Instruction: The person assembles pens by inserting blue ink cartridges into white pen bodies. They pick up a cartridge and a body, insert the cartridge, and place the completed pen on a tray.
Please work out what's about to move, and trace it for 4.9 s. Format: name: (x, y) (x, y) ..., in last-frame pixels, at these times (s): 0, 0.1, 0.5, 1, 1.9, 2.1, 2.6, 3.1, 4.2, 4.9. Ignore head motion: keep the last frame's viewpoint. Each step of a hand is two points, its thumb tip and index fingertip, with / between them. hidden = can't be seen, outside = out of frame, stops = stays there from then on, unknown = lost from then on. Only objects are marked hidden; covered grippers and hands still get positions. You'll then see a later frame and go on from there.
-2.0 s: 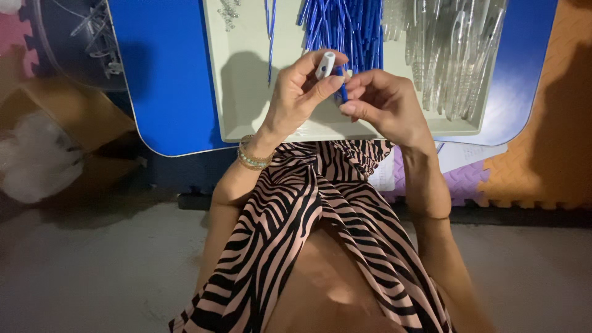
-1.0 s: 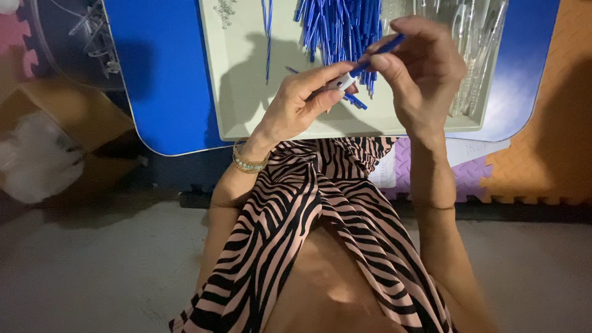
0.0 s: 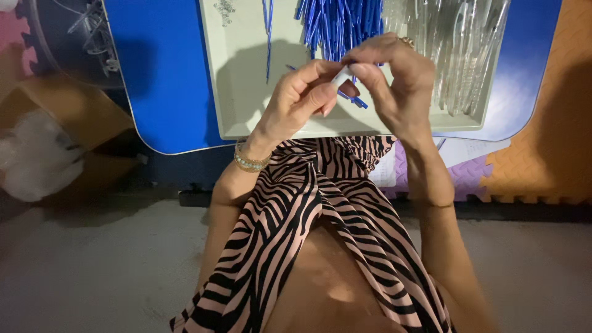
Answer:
white and clear pen body: (335, 82) (333, 79) (336, 86) (335, 82) (326, 73) (286, 53) (49, 33) hidden hidden hidden
left hand: (333, 88)/(347, 75) (329, 86)/(343, 77) (332, 94)/(354, 72) (328, 88)/(349, 73) (316, 79)/(331, 70) (276, 61)/(293, 63) (44, 48)/(59, 51) (58, 8)/outside (358, 57)/(369, 53) (381, 35)/(382, 15)
right hand: (355, 66)/(354, 57) (356, 70)/(345, 59) (362, 61)/(367, 55) (363, 56)/(358, 53) (357, 65)/(351, 36) (394, 48)/(388, 25) (356, 65)/(363, 50) (341, 7)/outside (488, 59)/(485, 69) (487, 63)/(485, 69)

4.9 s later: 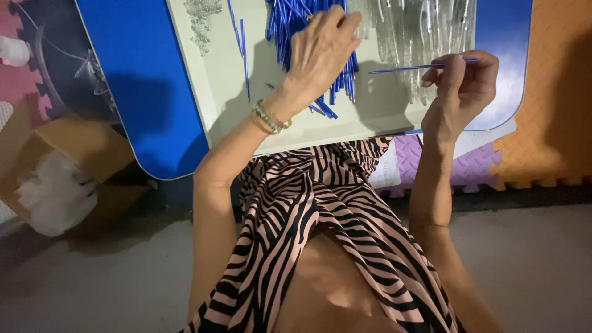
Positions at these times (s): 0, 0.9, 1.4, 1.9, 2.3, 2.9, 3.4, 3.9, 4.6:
thin blue ink cartridge: (425, 67) (407, 71) (400, 72) (367, 71) (340, 74) (210, 83) (196, 78) (219, 81) (216, 78)
small metal spring: hidden hidden hidden hidden hidden hidden hidden (240, 86) (233, 96)
left hand: (356, 41)/(352, 22) (310, 42)/(307, 29) (205, 44)/(203, 34) (213, 64)/(205, 46) (224, 78)/(225, 67) (223, 93)/(221, 87) (211, 89)/(213, 86) (233, 90)/(235, 81) (232, 85)/(227, 79)
right hand: (455, 57)/(457, 62) (438, 61)/(439, 64) (431, 59)/(433, 64) (394, 58)/(398, 59) (362, 58)/(365, 59) (230, 72)/(227, 62) (257, 79)/(256, 78) (241, 91)/(244, 86) (240, 102)/(238, 91)

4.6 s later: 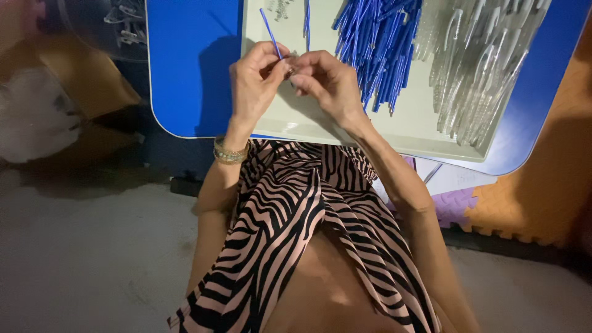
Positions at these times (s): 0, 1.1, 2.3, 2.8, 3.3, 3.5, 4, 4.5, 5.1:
thin blue ink cartridge: (276, 46) (274, 51) (305, 35) (314, 33) (336, 49) hidden hidden hidden hidden
small metal spring: (290, 70) (311, 87) (341, 76) (348, 71) hidden hidden hidden hidden hidden
white and clear pen body: hidden hidden (441, 57) (377, 105) (360, 100) (344, 89) (273, 68) (304, 80) (354, 99)
thick blue pen insert: (363, 111) (363, 111) (363, 111) (363, 111) (363, 111) (363, 111) (363, 111) (371, 113) (420, 72)
left hand: (289, 59)/(287, 51) (287, 59)/(290, 52) (321, 48)/(325, 36) (327, 45)/(332, 30) (347, 70)/(356, 50) (345, 88)/(349, 56) (269, 62)/(271, 29) (301, 74)/(306, 42) (356, 104)/(374, 80)
right hand: (295, 78)/(296, 67) (316, 95)/(315, 90) (435, 85)/(442, 77) (380, 112)/(384, 100) (361, 112)/(362, 100) (344, 106)/(345, 93) (388, 92)/(387, 83) (373, 117)/(378, 107) (405, 74)/(438, 36)

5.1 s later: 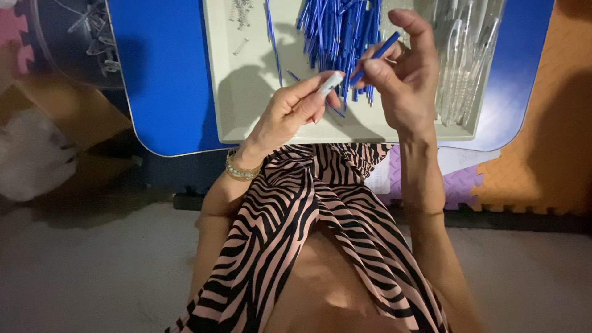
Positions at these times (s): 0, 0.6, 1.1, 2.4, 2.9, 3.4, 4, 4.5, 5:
white and clear pen body: (321, 94) (313, 82) (321, 89) (333, 98) (340, 103) (340, 99) (338, 99) (342, 102) (336, 108)
thick blue pen insert: (376, 58) (357, 69) (363, 77) (386, 71) (381, 77) (366, 84) hidden hidden hidden
left hand: (324, 99)/(338, 73) (340, 84)/(340, 75) (345, 94)/(343, 85) (334, 104)/(353, 78) (344, 108)/(360, 80) (341, 106)/(357, 79) (335, 102)/(354, 85) (344, 108)/(356, 83) (335, 110)/(352, 93)
right hand: (364, 62)/(392, 19) (372, 66)/(361, 61) (372, 72)/(369, 64) (396, 65)/(389, 48) (378, 72)/(395, 63) (372, 77)/(372, 69) (365, 82)/(359, 80) (361, 82)/(367, 83) (355, 94)/(349, 90)

